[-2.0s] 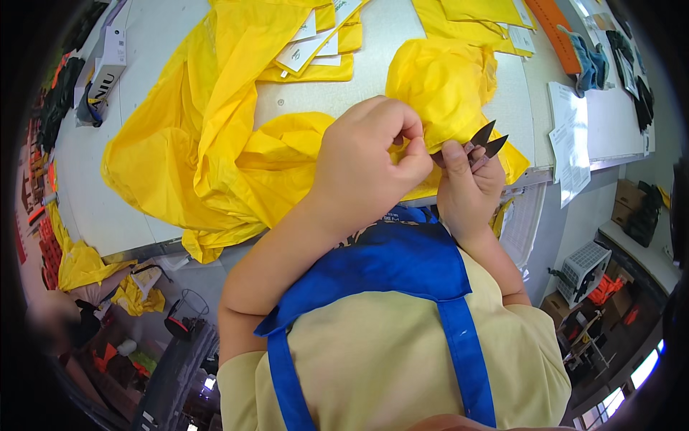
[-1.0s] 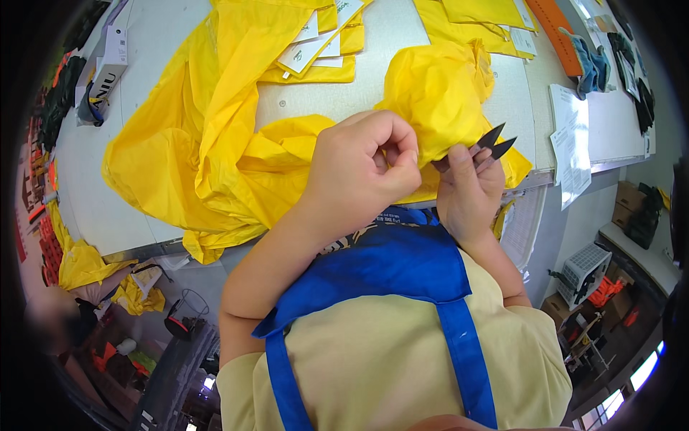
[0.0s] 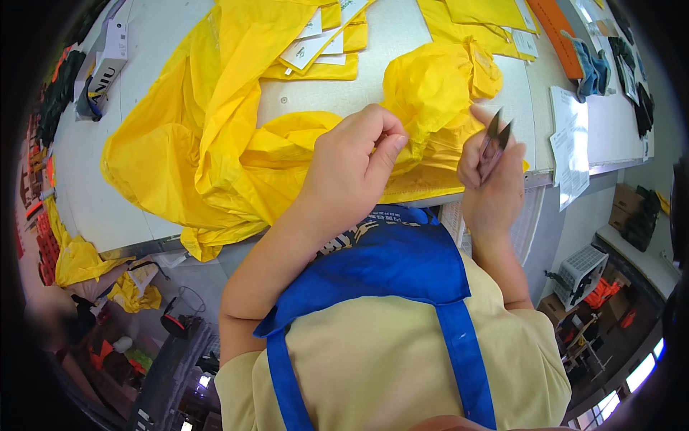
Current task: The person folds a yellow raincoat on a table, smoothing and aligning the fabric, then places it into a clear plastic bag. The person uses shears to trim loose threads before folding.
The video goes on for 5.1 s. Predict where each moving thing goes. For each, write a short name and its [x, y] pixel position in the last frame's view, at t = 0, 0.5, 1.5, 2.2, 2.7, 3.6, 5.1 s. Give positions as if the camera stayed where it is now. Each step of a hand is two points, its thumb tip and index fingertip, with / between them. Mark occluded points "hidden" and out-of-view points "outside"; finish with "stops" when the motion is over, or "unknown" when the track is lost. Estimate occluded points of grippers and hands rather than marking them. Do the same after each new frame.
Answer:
yellow raincoat: [253, 143] [251, 145] [262, 150] [272, 144] [254, 148] [249, 147] [222, 151]
thread snips: [493, 145] [429, 173] [527, 66] [389, 108] [377, 100] [389, 115] [396, 180]
left hand: [398, 140]/[395, 139] [398, 150]/[396, 147] [296, 203]/[302, 199] [299, 227]/[299, 226] [353, 133]/[344, 124] [319, 130]/[315, 131] [303, 147]/[297, 143]
right hand: [501, 137]/[463, 125] [444, 153]/[410, 183] [498, 52]/[498, 48] [371, 125]/[378, 124] [356, 121]/[361, 119] [380, 128]/[390, 110] [380, 167]/[336, 140]

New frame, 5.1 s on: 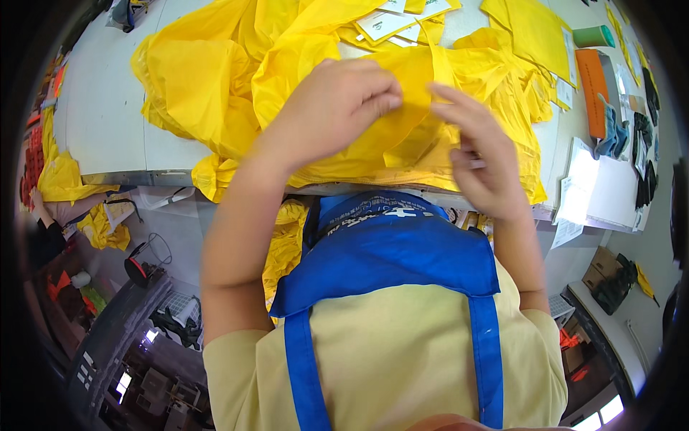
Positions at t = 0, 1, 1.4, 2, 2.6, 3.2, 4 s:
yellow raincoat: [301, 75] [326, 75] [329, 70] [323, 78] [327, 75] [318, 86] [324, 89]
thread snips: [475, 163] [531, 104] [479, 152] [467, 129] [494, 127] [580, 59] hidden
left hand: [394, 103]/[385, 98] [417, 124]/[420, 93] [441, 137]/[427, 100] [433, 152]/[422, 121] [440, 150]/[425, 115] [261, 194]/[250, 202] [229, 185]/[225, 166]
right hand: [456, 148]/[439, 107] [467, 102]/[489, 101] [458, 152]/[451, 137] [460, 156]/[472, 115] [468, 181]/[481, 112] [542, 50]/[538, 44] [474, 139]/[469, 127]

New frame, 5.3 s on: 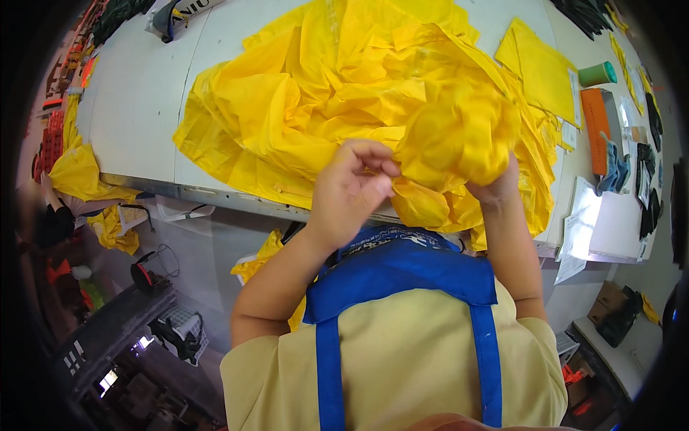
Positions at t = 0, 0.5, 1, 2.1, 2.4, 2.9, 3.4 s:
yellow raincoat: [366, 108] [368, 111] [372, 119] [379, 126] stops
thread snips: hidden [474, 212] [469, 184] [431, 249] [492, 209] [452, 198] [443, 201]
left hand: [384, 180]/[387, 148] [388, 188]/[398, 155] [353, 179]/[365, 151] [410, 201]/[413, 185] [409, 198]/[410, 182] [410, 200]/[417, 180] [413, 210]/[423, 181]
right hand: [481, 134]/[465, 107] [454, 202]/[443, 173] [440, 194]/[438, 187] [433, 227]/[439, 219] [464, 236]/[484, 175] [455, 211]/[464, 187] [448, 213]/[456, 191]

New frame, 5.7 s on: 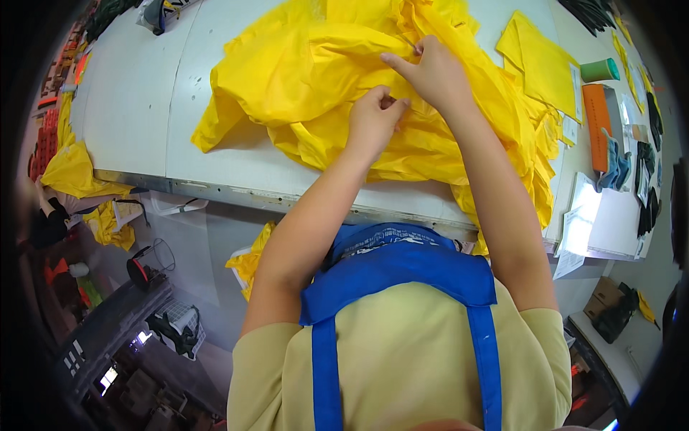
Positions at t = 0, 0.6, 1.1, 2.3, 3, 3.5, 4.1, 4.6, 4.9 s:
yellow raincoat: [366, 81] [397, 107] [408, 126] [360, 125] [371, 109] [317, 116] [307, 135] [293, 142] [323, 149]
thread snips: [418, 48] [522, 146] [547, 162] hidden [569, 72] [512, 69] [384, 87] [388, 111] outside
left hand: [409, 109]/[397, 108] [350, 123]/[331, 85] [300, 125]/[273, 115] [249, 202]/[244, 183] [288, 110]/[281, 80] [351, 133]/[358, 114] [339, 143]/[332, 135] [339, 167]/[335, 155] [274, 187]/[273, 177]
right hand: [399, 58]/[423, 60] [506, 145]/[505, 124] [539, 164]/[528, 140] [462, 47]/[472, 44] [552, 65]/[547, 59] [470, 216]/[460, 210] [370, 111]/[360, 102] [376, 137]/[364, 125] outside

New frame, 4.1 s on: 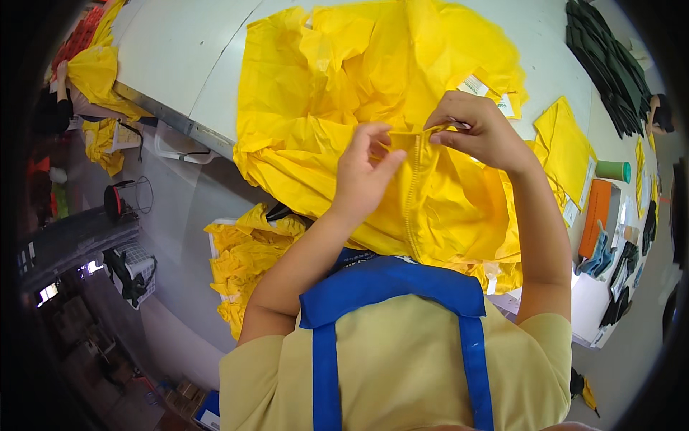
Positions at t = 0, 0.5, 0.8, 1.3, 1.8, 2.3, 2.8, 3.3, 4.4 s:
yellow raincoat: [371, 135] [358, 135] [374, 153] [396, 147] [356, 139] [353, 138] [350, 135] [346, 139] [389, 135]
thread snips: [458, 125] [458, 146] [556, 72] [597, 97] [384, 138] [350, 202] [363, 206] [403, 159] [412, 162]
left hand: [394, 154]/[389, 145] [388, 175]/[388, 163] [309, 169]/[311, 159] [297, 219]/[292, 209] [302, 161]/[298, 124] [314, 164]/[300, 143] [324, 170]/[322, 161] [323, 159]/[321, 153] [374, 178]/[360, 165]
right hand: [437, 139]/[432, 128] [437, 163]/[432, 148] [541, 72]/[536, 71] [591, 86]/[583, 79] [359, 152]/[359, 142] [349, 205]/[341, 196] [358, 206]/[346, 197] [369, 169]/[369, 168] [396, 156]/[396, 143]

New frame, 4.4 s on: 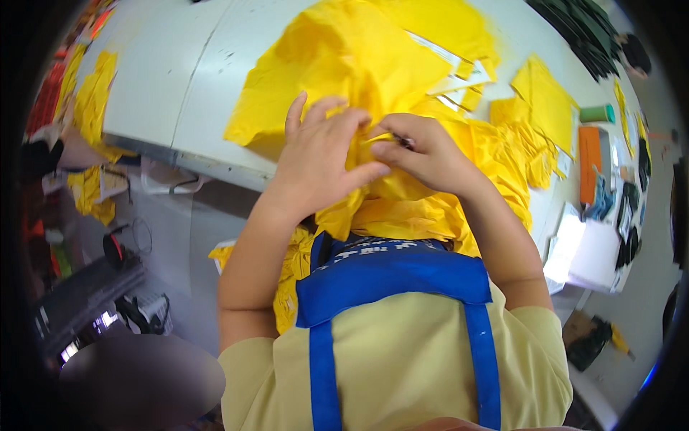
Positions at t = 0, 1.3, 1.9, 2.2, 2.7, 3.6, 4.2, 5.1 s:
yellow raincoat: [377, 119] [373, 89] [370, 99] [359, 108] [366, 127] [386, 123] [398, 126] [438, 118]
thread snips: [404, 141] [562, 157] [562, 157] [562, 157] [562, 157] [562, 157] [562, 157] [555, 153]
left hand: [371, 163]/[354, 153] outside [224, 34]/outside [226, 49]/outside [281, 1]/outside [164, 75]/[153, 70] [479, 169]/[466, 168] [473, 136]/[476, 131]
right hand: [388, 137]/[384, 125] [401, 154]/[404, 126] [465, 253]/[466, 248] [393, 153]/[392, 143] [319, 62]/[327, 79] [497, 200]/[495, 202] [479, 195]/[484, 179] [551, 157]/[545, 147]

